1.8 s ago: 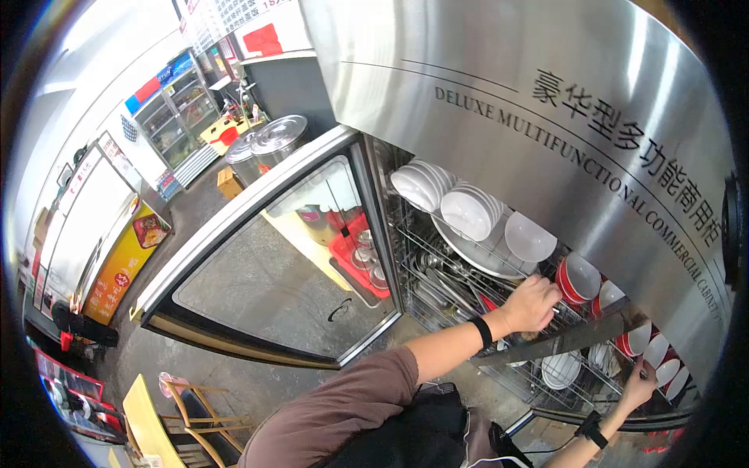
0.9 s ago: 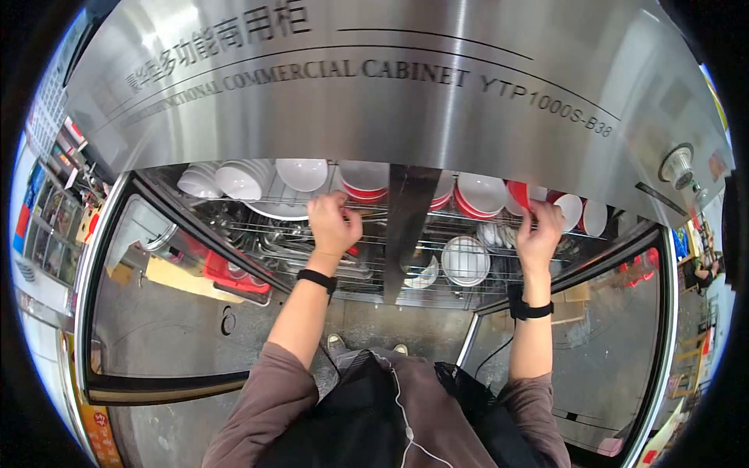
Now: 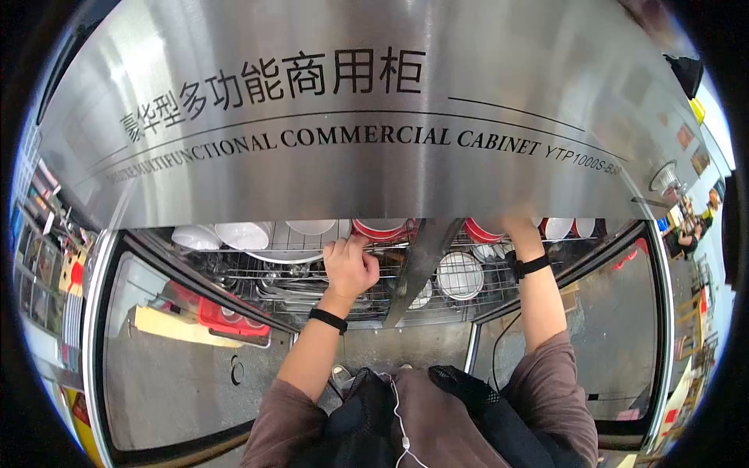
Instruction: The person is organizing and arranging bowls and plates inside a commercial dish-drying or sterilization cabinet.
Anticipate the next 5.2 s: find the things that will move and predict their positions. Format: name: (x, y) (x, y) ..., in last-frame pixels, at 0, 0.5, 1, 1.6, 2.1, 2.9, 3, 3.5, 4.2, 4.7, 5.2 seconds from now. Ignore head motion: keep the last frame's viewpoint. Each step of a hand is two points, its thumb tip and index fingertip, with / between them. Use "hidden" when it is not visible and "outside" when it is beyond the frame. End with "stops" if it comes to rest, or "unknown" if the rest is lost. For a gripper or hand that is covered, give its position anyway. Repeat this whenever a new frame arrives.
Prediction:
right hand: (496, 195)/(498, 178) (532, 213)/(533, 201) (525, 219)/(530, 204) (525, 216)/(526, 206) (510, 203)/(509, 188) (480, 201)/(485, 185) (499, 201)/(498, 192) (510, 230)/(515, 224) (527, 223)/(531, 210) (465, 190)/(470, 176) (457, 184)/(460, 170)

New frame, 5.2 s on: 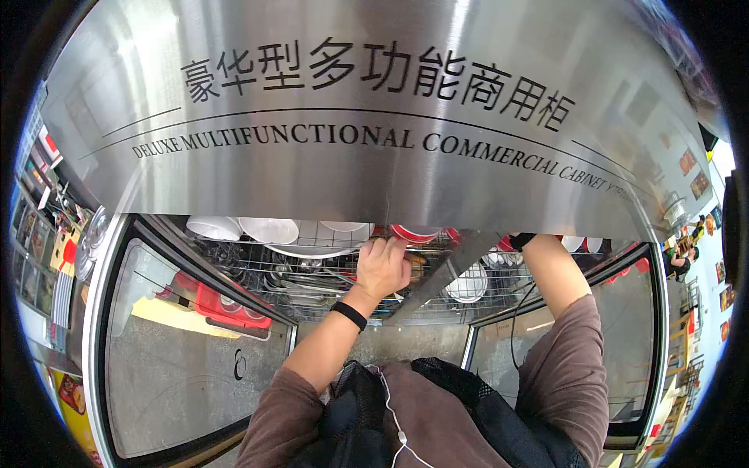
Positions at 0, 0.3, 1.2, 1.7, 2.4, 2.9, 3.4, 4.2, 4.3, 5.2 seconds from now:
red bowl with white interior: hidden hidden (573, 234) (559, 234) (570, 239) (532, 231) (521, 233) stops
right hand: (491, 194)/(495, 181) (510, 209)/(514, 196) (565, 239)/(567, 236) (563, 239)/(566, 231) (569, 251)/(573, 246) (545, 256)/(546, 244) (575, 240)/(581, 235) (598, 238)/(600, 235) (598, 240)/(600, 237) (579, 241)/(585, 237)

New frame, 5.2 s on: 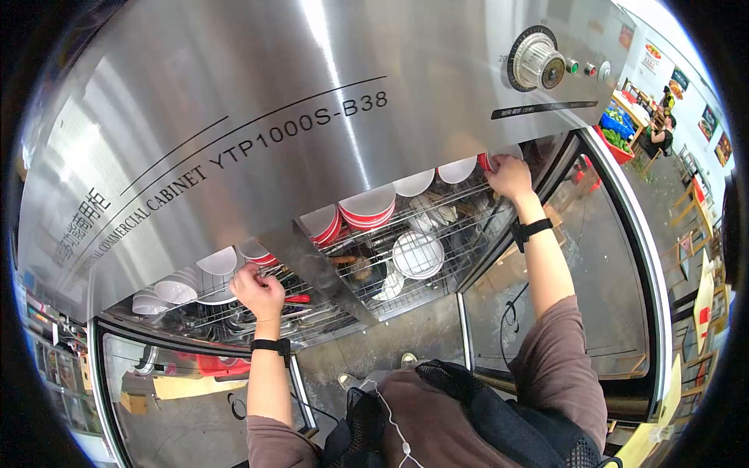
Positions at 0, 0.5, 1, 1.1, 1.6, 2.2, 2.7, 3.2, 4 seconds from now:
red bowl with white interior: (456, 170) (456, 170) (456, 170) (456, 170) (445, 177) (455, 165) (457, 166) (361, 209) (366, 198)
right hand: (486, 171)/(494, 163) (484, 170)/(486, 145) (483, 174)/(489, 160) (486, 171)/(493, 159) (423, 178)/(430, 172) (435, 171)/(442, 165) (454, 172)/(452, 160) (377, 212)/(358, 202) (383, 203)/(380, 195)

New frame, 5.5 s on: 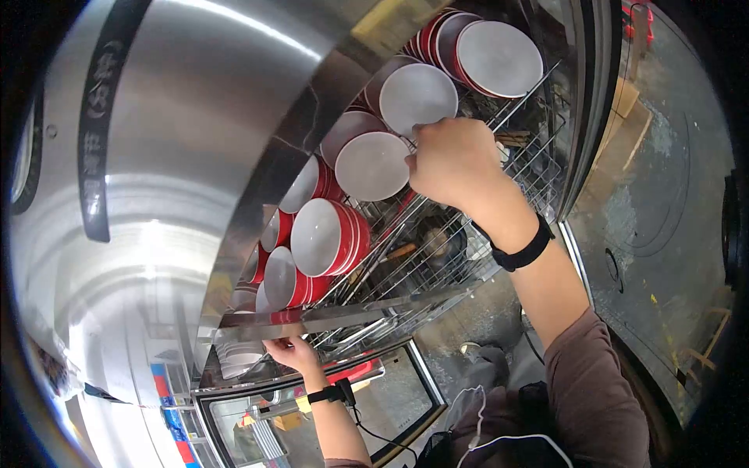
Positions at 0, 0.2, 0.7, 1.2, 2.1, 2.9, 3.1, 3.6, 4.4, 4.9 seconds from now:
red bowl with white interior: (372, 166) (373, 166) (374, 165) (375, 165) (374, 168) (370, 174) (359, 174) (348, 385) (244, 342) (249, 335)
left hand: (286, 331)/(273, 326) (287, 332)/(269, 326) (286, 330)/(268, 324) (284, 328)/(271, 326) (284, 329)/(272, 329) (290, 335)/(282, 336) (292, 337)/(281, 331) (296, 377)/(267, 377) (252, 359)/(245, 358) (272, 330)/(265, 324)
right hand: (427, 164)/(431, 156) (420, 167)/(431, 158) (427, 171)/(431, 161) (422, 162)/(428, 147) (418, 167)/(432, 153) (383, 148)/(388, 145) (376, 138)/(387, 132) (351, 374)/(372, 361) (306, 389)/(320, 390) (465, 336)/(483, 336)

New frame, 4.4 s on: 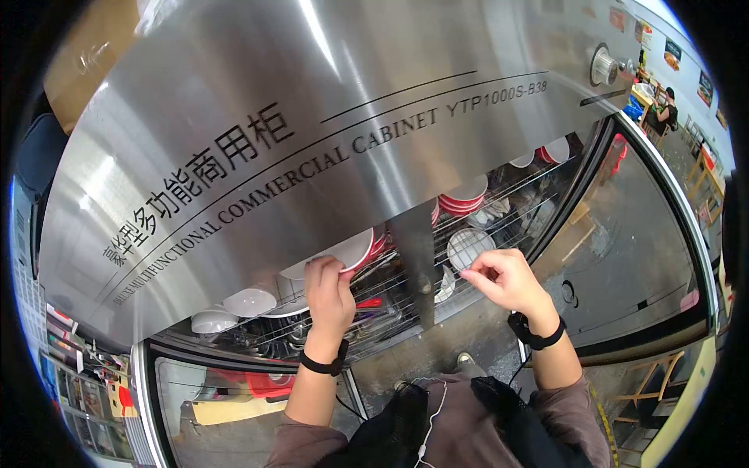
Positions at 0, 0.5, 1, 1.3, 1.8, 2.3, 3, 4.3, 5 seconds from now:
red bowl with white interior: (337, 253) (324, 255) (341, 238) (351, 228) (351, 228) (351, 228) hidden hidden hidden
left hand: (346, 272)/(342, 266) (372, 250)/(362, 243) (375, 293)/(356, 277) (411, 361)/(392, 348) outside outside outside outside (207, 448)/(208, 440)
right hand: (466, 276)/(477, 277) (546, 252)/(551, 257) (534, 244)/(538, 246) (520, 269)/(526, 268) (430, 426)/(427, 413) outside outside outside (260, 427)/(266, 425)

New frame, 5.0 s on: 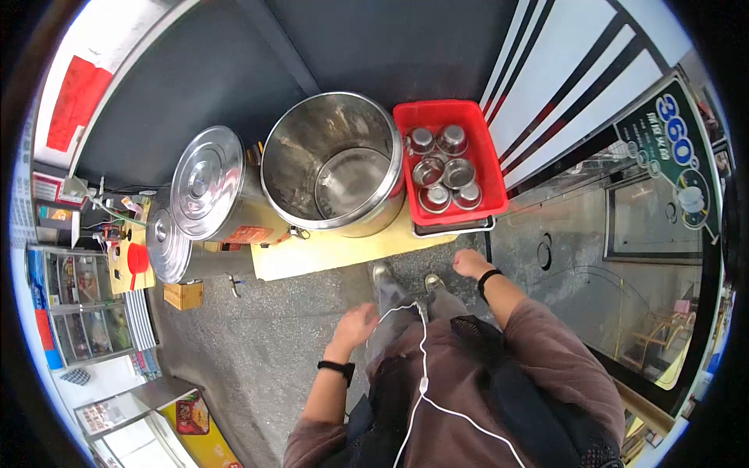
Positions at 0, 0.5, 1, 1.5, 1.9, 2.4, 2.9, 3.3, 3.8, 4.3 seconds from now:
small stainless steel bowl: (428, 172) (428, 172) (428, 172) (429, 168) (430, 167) (433, 160) (450, 159) (370, 231) (362, 306) (543, 410)
left hand: (379, 319)/(371, 303) (374, 306)/(371, 303) (387, 288)/(383, 289) (416, 274)/(413, 272) (403, 279)/(400, 279) (404, 262)/(397, 261) (381, 261)/(375, 256) (343, 225)/(358, 222) (341, 311)/(352, 291) (554, 411)/(565, 402)
right hand: (456, 266)/(459, 263) (457, 243)/(459, 237) (430, 186)/(428, 181) (430, 179)/(432, 182) (431, 177)/(431, 179) (439, 164)/(437, 159) (458, 169)/(459, 167) (394, 268)/(384, 258) (410, 342)/(417, 322) (554, 417)/(552, 414)

